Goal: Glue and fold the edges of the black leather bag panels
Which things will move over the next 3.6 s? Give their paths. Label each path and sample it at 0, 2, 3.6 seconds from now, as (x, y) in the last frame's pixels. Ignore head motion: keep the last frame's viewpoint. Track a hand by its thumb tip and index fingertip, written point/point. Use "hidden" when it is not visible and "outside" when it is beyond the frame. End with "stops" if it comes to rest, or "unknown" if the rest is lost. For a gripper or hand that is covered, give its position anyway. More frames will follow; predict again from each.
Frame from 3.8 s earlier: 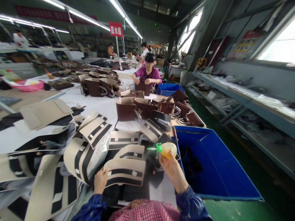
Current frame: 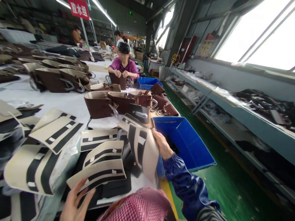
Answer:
beige panel with black stripes: (98, 174) (106, 161) (106, 161)
black leather panel with striped beige backing: (143, 147) (164, 156) (167, 142)
black leather panel with gold clasp and wrapped handle: (133, 163) (137, 158) (135, 183)
left hand: (92, 184)/(84, 176) (142, 159)/(140, 158) (136, 172)/(128, 157)
right hand: (151, 129)/(147, 134) (171, 149)/(169, 153) (173, 128)/(164, 123)

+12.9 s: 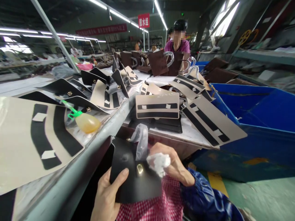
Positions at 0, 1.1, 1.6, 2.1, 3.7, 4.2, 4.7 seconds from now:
black leather panel with gold clasp and wrapped handle: (135, 172) (141, 183) (141, 179) (139, 172) hidden (144, 168) hidden
crumpled white cloth: (159, 163) (149, 174) (148, 180) (149, 170) (170, 140) (164, 184) (183, 143)
left hand: (128, 183)/(123, 170) (150, 182)/(146, 177) (149, 183)/(142, 188) (141, 177)/(140, 170) unknown
right hand: (147, 162)/(148, 164) (143, 160)/(139, 159) (145, 161)/(141, 161) (146, 158)/(143, 161) (160, 142)/(158, 144) (156, 164)/(155, 163) (177, 139)/(169, 140)

